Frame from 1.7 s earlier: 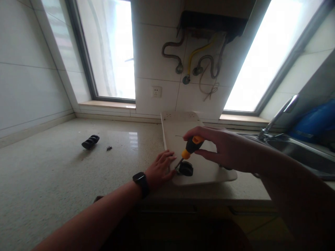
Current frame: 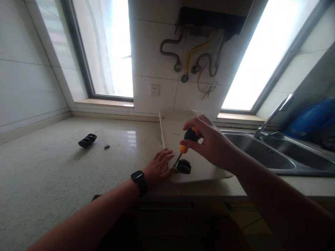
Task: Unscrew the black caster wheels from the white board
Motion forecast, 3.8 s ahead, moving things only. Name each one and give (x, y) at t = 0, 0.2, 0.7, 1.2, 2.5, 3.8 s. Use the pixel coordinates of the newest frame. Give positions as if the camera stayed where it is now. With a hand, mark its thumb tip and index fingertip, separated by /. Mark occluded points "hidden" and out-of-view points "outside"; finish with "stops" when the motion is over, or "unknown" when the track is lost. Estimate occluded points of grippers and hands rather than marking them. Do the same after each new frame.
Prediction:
orange and black screwdriver: (184, 148) (182, 147) (183, 146) (185, 147) (195, 142) (190, 147)
small dark screw: hidden hidden hidden (172, 167) (164, 150) (161, 149)
left hand: (174, 170)/(175, 155) (174, 170)/(175, 155) (174, 170)/(175, 155) (174, 170)/(175, 155) (174, 170)/(175, 156) (164, 150)/(162, 150)
right hand: (181, 142)/(184, 131) (187, 145)/(184, 125) (186, 143)/(185, 125) (187, 143)/(188, 124) (205, 138)/(210, 132) (199, 143)/(205, 140)

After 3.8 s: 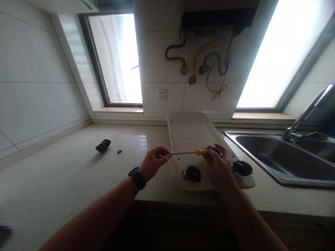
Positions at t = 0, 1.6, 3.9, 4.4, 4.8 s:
orange and black screwdriver: (200, 152) (200, 153) hidden (214, 146) (186, 137)
white board: (198, 148) (198, 148) (208, 149) (206, 147) (198, 147)
black caster wheel: (193, 174) (193, 174) (187, 175) (173, 168) (163, 162)
small dark screw: (170, 154) (118, 151) hidden hidden hidden
left hand: (171, 156)/(169, 156) (118, 154)/(118, 149) (194, 183)/(190, 165) (178, 175)/(177, 164) (168, 168)/(167, 158)

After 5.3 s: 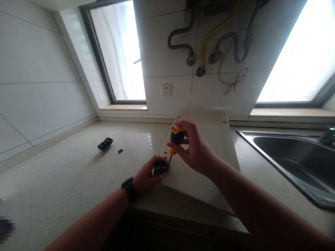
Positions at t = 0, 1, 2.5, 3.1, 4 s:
orange and black screwdriver: (173, 147) (176, 147) (169, 138) stops
black caster wheel: (161, 167) (162, 166) (161, 159) (162, 157) (165, 161)
left hand: (165, 174)/(165, 161) (166, 174)/(166, 160) (165, 166)/(164, 154) (165, 163)/(164, 150) (169, 150)/(171, 151)
right hand: (170, 145)/(175, 126) (175, 145)/(179, 125) (159, 134)/(166, 125) (160, 140)/(161, 126) (159, 142)/(155, 127)

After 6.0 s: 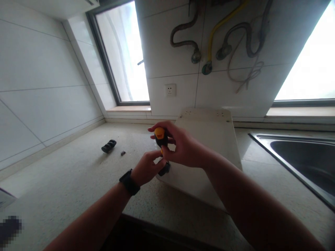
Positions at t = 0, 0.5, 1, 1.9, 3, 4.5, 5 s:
left hand: (166, 160)/(168, 162) (170, 164)/(171, 156) (164, 173)/(165, 159) stops
right hand: (162, 150)/(152, 131) (157, 146)/(153, 126) (155, 149)/(156, 130) (161, 146)/(151, 124) (155, 150)/(155, 128) (163, 148)/(153, 125) (160, 147)/(155, 124)

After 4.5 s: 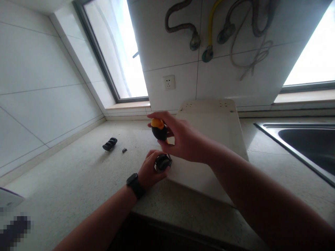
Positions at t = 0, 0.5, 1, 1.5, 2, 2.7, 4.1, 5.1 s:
orange and black screwdriver: (162, 138) (162, 138) (163, 140) (165, 137) (164, 137) (166, 136) (173, 129) (207, 129)
small dark screw: hidden hidden hidden hidden hidden hidden (169, 162) (175, 133)
right hand: (161, 143)/(149, 118) (158, 142)/(151, 117) (153, 149)/(152, 125) (155, 142)/(156, 120) (162, 143)/(158, 124) (162, 139)/(154, 122) (171, 121)/(170, 96) (217, 120)/(222, 122)

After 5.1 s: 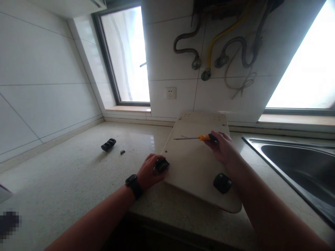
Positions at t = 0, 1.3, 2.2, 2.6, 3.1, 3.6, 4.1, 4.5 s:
orange and black screwdriver: (203, 138) (199, 141) (200, 141) (199, 146) (198, 152) stops
black caster wheel: (161, 166) (96, 153) stops
small dark screw: (174, 139) (172, 148) (172, 149) (170, 164) (173, 177) (171, 177) (125, 152) (118, 154)
left hand: (164, 171)/(165, 159) (100, 157)/(98, 147) (98, 155)/(89, 146) (154, 165)/(160, 165) (170, 173)/(176, 187) (172, 175)/(172, 184) (127, 153)/(125, 155) (118, 154)/(117, 155)
right hand: (211, 131)/(215, 134) (207, 134)/(212, 134) (208, 134)/(212, 135) (208, 137)/(210, 135) (206, 141)/(207, 137) stops

